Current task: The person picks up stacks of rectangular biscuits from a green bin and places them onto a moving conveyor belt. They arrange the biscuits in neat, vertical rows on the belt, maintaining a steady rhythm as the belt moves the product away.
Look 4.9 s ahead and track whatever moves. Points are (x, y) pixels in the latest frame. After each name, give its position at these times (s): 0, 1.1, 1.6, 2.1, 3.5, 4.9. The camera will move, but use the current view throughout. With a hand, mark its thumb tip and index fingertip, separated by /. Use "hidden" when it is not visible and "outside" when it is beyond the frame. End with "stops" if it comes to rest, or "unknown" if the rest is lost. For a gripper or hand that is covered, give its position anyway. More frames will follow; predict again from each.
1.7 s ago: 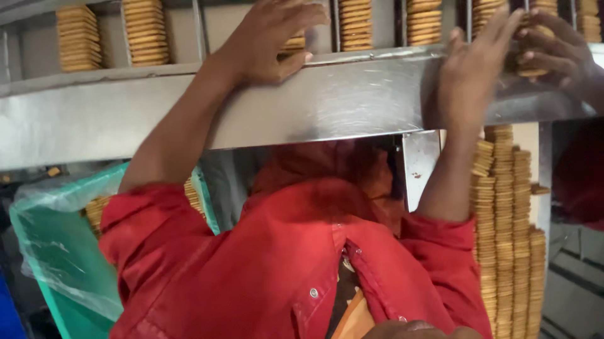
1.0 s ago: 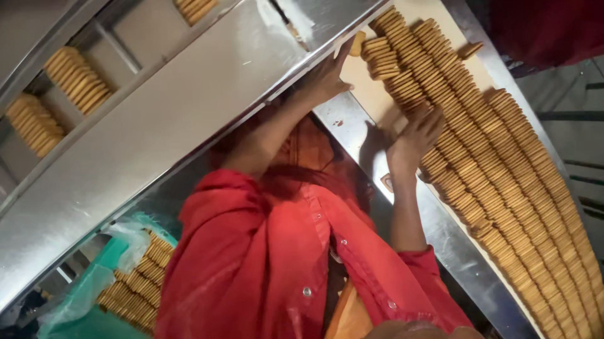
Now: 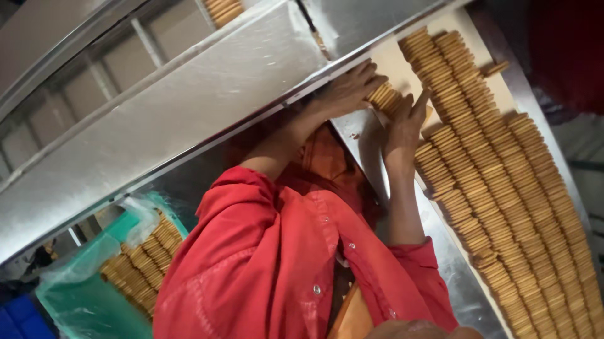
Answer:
stack of biscuits: (382, 96) (158, 7) hidden hidden hidden hidden
stack of biscuits: hidden hidden (403, 149) (417, 164) (185, 21) hidden
left hand: (369, 109)/(385, 78) (272, 10)/(264, 6) (357, 129)/(376, 109) (395, 164)/(418, 133) (234, 48)/(230, 33) (336, 119)/(351, 82)

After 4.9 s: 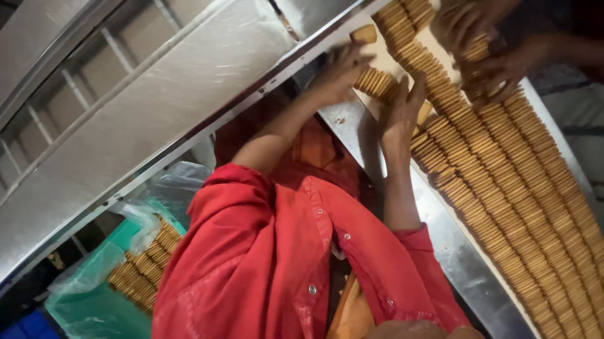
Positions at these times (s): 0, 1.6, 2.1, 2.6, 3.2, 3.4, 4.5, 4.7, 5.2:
stack of biscuits: hidden (376, 132) (385, 138) (352, 134) (355, 133) (368, 123) hidden hidden hidden
left hand: (357, 99)/(373, 60) (377, 81)/(401, 56) (351, 127)/(369, 107) (341, 141)/(362, 120) (347, 147)/(365, 121) (364, 129)/(376, 114) (265, 12)/outside (308, 109)/(325, 86) (331, 84)/(338, 55)
right hand: (396, 85)/(415, 66) (279, 148)/(291, 109) (392, 175)/(415, 159) (341, 148)/(370, 129) (345, 146)/(368, 124) (348, 142)/(381, 113) (300, 47)/(316, 14) (286, 138)/(297, 109) (374, 118)/(382, 102)

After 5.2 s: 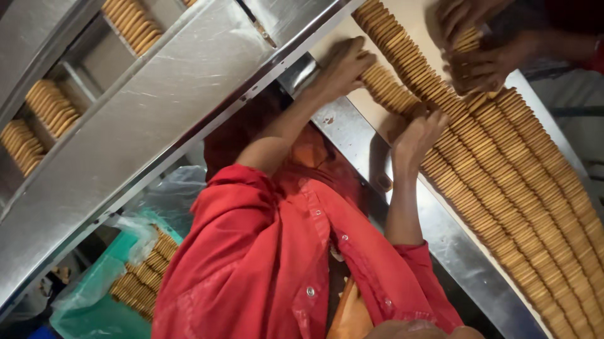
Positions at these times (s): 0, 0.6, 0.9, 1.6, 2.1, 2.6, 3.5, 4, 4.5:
stack of biscuits: (385, 87) (366, 107) (328, 115) (173, 44) hidden hidden hidden hidden hidden
stack of biscuits: (406, 105) (384, 111) (421, 111) outside hidden hidden hidden hidden hidden
stack of biscuits: hidden hidden hidden hidden (370, 148) (364, 132) (375, 166) (258, 1) hidden
left hand: (367, 87)/(374, 59) (360, 115)/(372, 89) (360, 133)/(382, 128) (229, 63)/(224, 22) (328, 117)/(339, 86) (330, 126)/(352, 104) (372, 160)/(393, 139) (287, 10)/outside (359, 51)/(362, 43)
right hand: (416, 117)/(424, 101) (368, 121)/(388, 98) (399, 117)/(420, 90) outside (303, 146)/(313, 119) (372, 162)/(385, 132) (376, 162)/(395, 138) unknown

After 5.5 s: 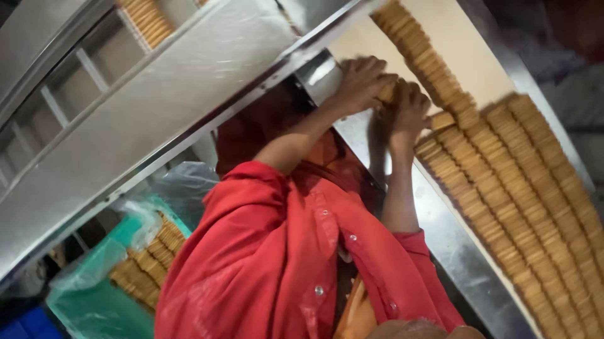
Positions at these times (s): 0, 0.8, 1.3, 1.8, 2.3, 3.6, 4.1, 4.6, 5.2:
stack of biscuits: (388, 91) (184, 25) hidden hidden hidden hidden hidden hidden hidden
stack of biscuits: (400, 100) outside hidden hidden hidden hidden hidden hidden hidden
stack of biscuits: hidden hidden (382, 194) (382, 194) (396, 143) hidden outside hidden hidden
stack of biscuits: hidden hidden hidden (407, 166) (417, 168) outside outside hidden hidden
left hand: (383, 108)/(399, 76) (217, 31)/(211, 5) unknown
right hand: (386, 106)/(409, 83) (248, 10)/outside (313, 73)/(327, 41) (372, 183)/(411, 166) (409, 184)/(434, 170) outside outside (284, 127)/(292, 90) (403, 142)/(427, 135)

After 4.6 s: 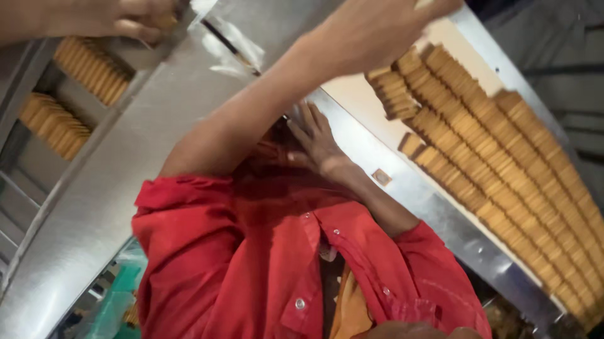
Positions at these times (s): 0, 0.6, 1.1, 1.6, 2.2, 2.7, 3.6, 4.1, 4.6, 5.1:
stack of biscuits: (392, 92) (382, 90) (381, 107) (378, 102) (261, 11) (252, 20) outside outside (156, 93) hidden
stack of biscuits: (429, 127) (424, 123) (413, 126) (396, 113) hidden hidden outside hidden hidden hidden
few biscuits: hidden hidden hidden hidden hidden hidden hidden outside (429, 106) (343, 134)
left hand: (413, 48)/(444, 25) (382, 113)/(375, 59) (366, 121)/(377, 89) (372, 99)/(391, 86) (307, 49)/outside (299, 60)/(288, 3) (353, 34)/outside (351, 19)/outside (177, 100)/(172, 90) (336, 149)/(346, 128)
right hand: (292, 148)/(293, 109) (412, 135)/(434, 124) (406, 135)/(415, 113) (374, 111)/(395, 88) unknown

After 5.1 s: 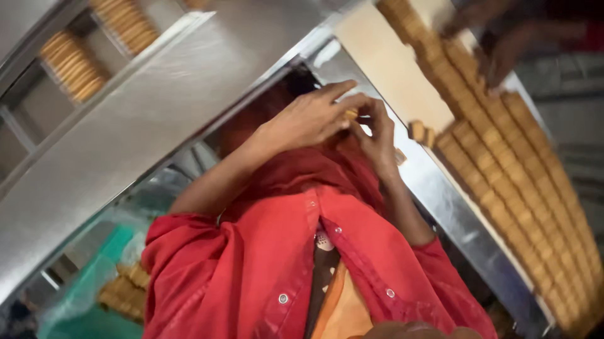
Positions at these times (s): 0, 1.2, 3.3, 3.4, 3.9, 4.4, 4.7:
stack of biscuits: (453, 155) (430, 146) hidden outside hidden hidden hidden
left hand: (343, 126)/(356, 104) (395, 131)/(417, 115) unknown
right hand: (348, 121)/(358, 105) (445, 179)/(460, 159) (108, 114)/(87, 101) (130, 134)/(111, 116) (315, 170)/(322, 135) (453, 180)/(495, 181) (454, 182)/(490, 178)

